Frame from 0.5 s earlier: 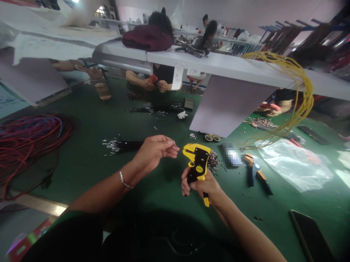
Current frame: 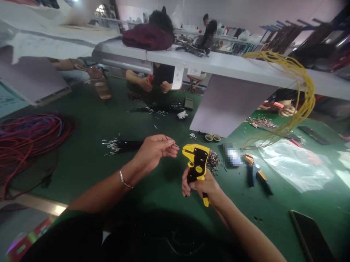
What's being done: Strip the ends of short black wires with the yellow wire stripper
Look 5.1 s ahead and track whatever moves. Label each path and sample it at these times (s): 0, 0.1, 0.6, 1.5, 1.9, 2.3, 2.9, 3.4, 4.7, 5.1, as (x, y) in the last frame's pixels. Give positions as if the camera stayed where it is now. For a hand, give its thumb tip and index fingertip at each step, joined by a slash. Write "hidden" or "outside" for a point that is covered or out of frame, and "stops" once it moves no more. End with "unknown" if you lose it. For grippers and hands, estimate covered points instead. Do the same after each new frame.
yellow and black wire stripper: (199, 165) (198, 165) (196, 165) (183, 168) (184, 165) (187, 163) (189, 161) (185, 163) (205, 160) (204, 160)
short black wire: (168, 140) (168, 140) (168, 138) (170, 138) (170, 137) (169, 137) (170, 139) (166, 138) (183, 146) (187, 152)
left hand: (176, 142)/(174, 143) (175, 141)/(175, 143) (175, 140)/(174, 143) (172, 137)/(172, 139) (171, 136)/(172, 137) (172, 136)/(173, 137) (173, 137)/(173, 138) (170, 136)/(171, 135) (183, 146)/(185, 145) (187, 153)/(190, 152)
right hand: (189, 188)/(185, 179) (189, 188)/(185, 179) (186, 185)/(185, 179) (180, 181)/(179, 176) (180, 179)/(179, 175) (181, 176)/(182, 172) (183, 175)/(184, 171) (181, 179)/(183, 174) (194, 175)/(192, 164) (193, 174)/(192, 165)

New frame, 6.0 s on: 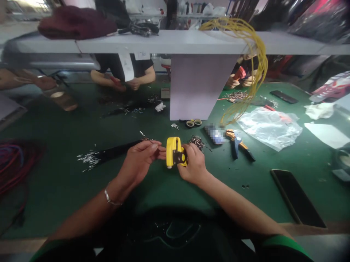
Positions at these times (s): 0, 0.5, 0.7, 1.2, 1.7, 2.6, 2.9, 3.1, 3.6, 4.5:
yellow and black wire stripper: (177, 155) (174, 153) (179, 152) (179, 153) (168, 168) (172, 158) (184, 150) (183, 152) (189, 145) (177, 153)
short black wire: (156, 143) (157, 144) (156, 146) (155, 147) (153, 145) (151, 143) (156, 146) (156, 147) (155, 147) (146, 141)
left hand: (158, 145)/(160, 145) (160, 146)/(162, 144) (163, 150)/(164, 146) (163, 152)/(165, 150) (161, 146)/(160, 148) (159, 144)/(159, 146) (163, 146)/(163, 149) (164, 148)/(163, 152) (160, 146)/(161, 148) (153, 141)/(153, 139)
right hand: (180, 160)/(178, 149) (179, 164)/(176, 153) (176, 168)/(172, 160) (174, 172)/(169, 162) (175, 169)/(170, 157) (176, 169)/(171, 157) (178, 171)/(169, 156) (179, 174)/(170, 162) (186, 169)/(177, 159) (174, 176)/(166, 158)

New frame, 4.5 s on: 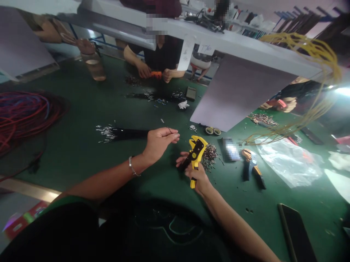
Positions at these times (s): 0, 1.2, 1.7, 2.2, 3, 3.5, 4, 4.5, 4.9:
short black wire: (172, 132) (185, 150) (182, 148) (183, 142) stops
left hand: (180, 135)/(179, 133) (185, 153)/(194, 154) (189, 152)/(191, 150) (196, 150)/(193, 148) (195, 150)/(196, 148) (195, 150)/(196, 149) (196, 151)/(197, 149) (193, 151)/(194, 149) (193, 150)/(193, 147)
right hand: (188, 175)/(183, 155) (193, 175)/(194, 173) (192, 171)/(191, 156) (194, 168)/(199, 150) (194, 166)/(201, 150) (195, 165)/(199, 154) (196, 165)/(199, 158) (195, 165)/(196, 159) (193, 164)/(193, 159)

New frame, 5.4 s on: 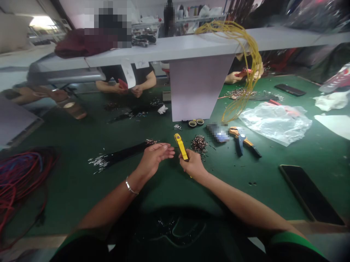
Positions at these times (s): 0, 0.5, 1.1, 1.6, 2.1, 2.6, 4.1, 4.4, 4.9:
yellow and black wire stripper: (182, 149) (183, 149) (197, 156) (189, 164) (187, 166) (180, 175) (180, 178) stops
short black wire: (160, 145) (160, 147) (164, 149) (165, 171) (164, 175) hidden hidden hidden hidden
left hand: (169, 146)/(170, 146) (169, 147)/(170, 147) (171, 149)/(172, 150) (170, 169)/(170, 170) (173, 175)/(172, 175) (184, 203)/(189, 205) (206, 232)/(202, 236) outside/(208, 250) (204, 250)/(197, 248)
right hand: (182, 159)/(180, 158) (180, 159)/(181, 158) (192, 169)/(190, 163) (187, 182)/(183, 172) (185, 178)/(185, 173) (185, 183)/(188, 175) (173, 202)/(171, 208) (178, 231)/(158, 210) (178, 206)/(168, 208)

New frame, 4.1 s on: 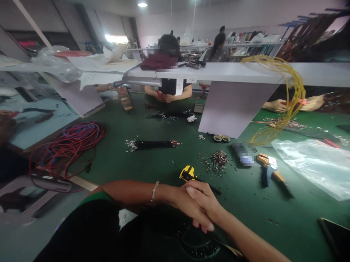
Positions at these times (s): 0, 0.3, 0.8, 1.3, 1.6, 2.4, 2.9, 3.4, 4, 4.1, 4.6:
yellow and black wire stripper: (195, 179) (195, 179) (195, 179) (195, 179) (195, 179) (195, 179) (195, 179) (193, 181) (194, 181) (194, 181) (212, 173)
left hand: (207, 232)/(202, 233) (201, 252)/(204, 246) (201, 242)/(196, 232) (212, 248)/(203, 243) (210, 244)/(217, 242) (174, 152)/(180, 141) (179, 163)/(184, 165) (177, 173)/(181, 173) (176, 166)/(176, 169) (178, 167)/(176, 171) (175, 165)/(175, 168)
right hand: (186, 188)/(181, 195) (187, 207)/(172, 189) (191, 191)/(180, 191) (183, 187)/(179, 196) (178, 182)/(173, 189) (190, 157)/(196, 148) (192, 181)/(195, 162) (195, 195)/(192, 184) (199, 195)/(197, 178) (200, 195)/(197, 177) (218, 184)/(207, 169)

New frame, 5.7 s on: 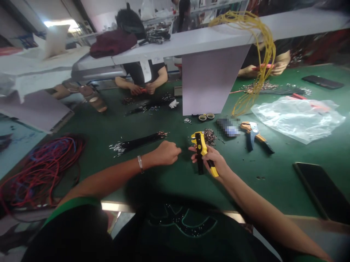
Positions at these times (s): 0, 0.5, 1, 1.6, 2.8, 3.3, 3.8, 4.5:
yellow and black wire stripper: (202, 151) (201, 138) (203, 137) (200, 148) (198, 153) stops
short black wire: hidden (175, 144) (180, 137) (169, 119) (172, 125) (172, 127) (172, 129) (173, 130)
left hand: (173, 155)/(174, 155) (178, 146)/(180, 148) (183, 139)/(185, 138) (170, 121)/(172, 119) (171, 126)/(172, 124) (174, 129)/(174, 126) (175, 130)/(173, 127) (175, 130)/(174, 129)
right hand: (202, 159)/(195, 147) (203, 146)/(192, 134) (208, 148)/(194, 134) (199, 158)/(191, 149) (192, 166)/(186, 150) (193, 171)/(184, 155) (189, 168)/(184, 156) (186, 164)/(185, 158)

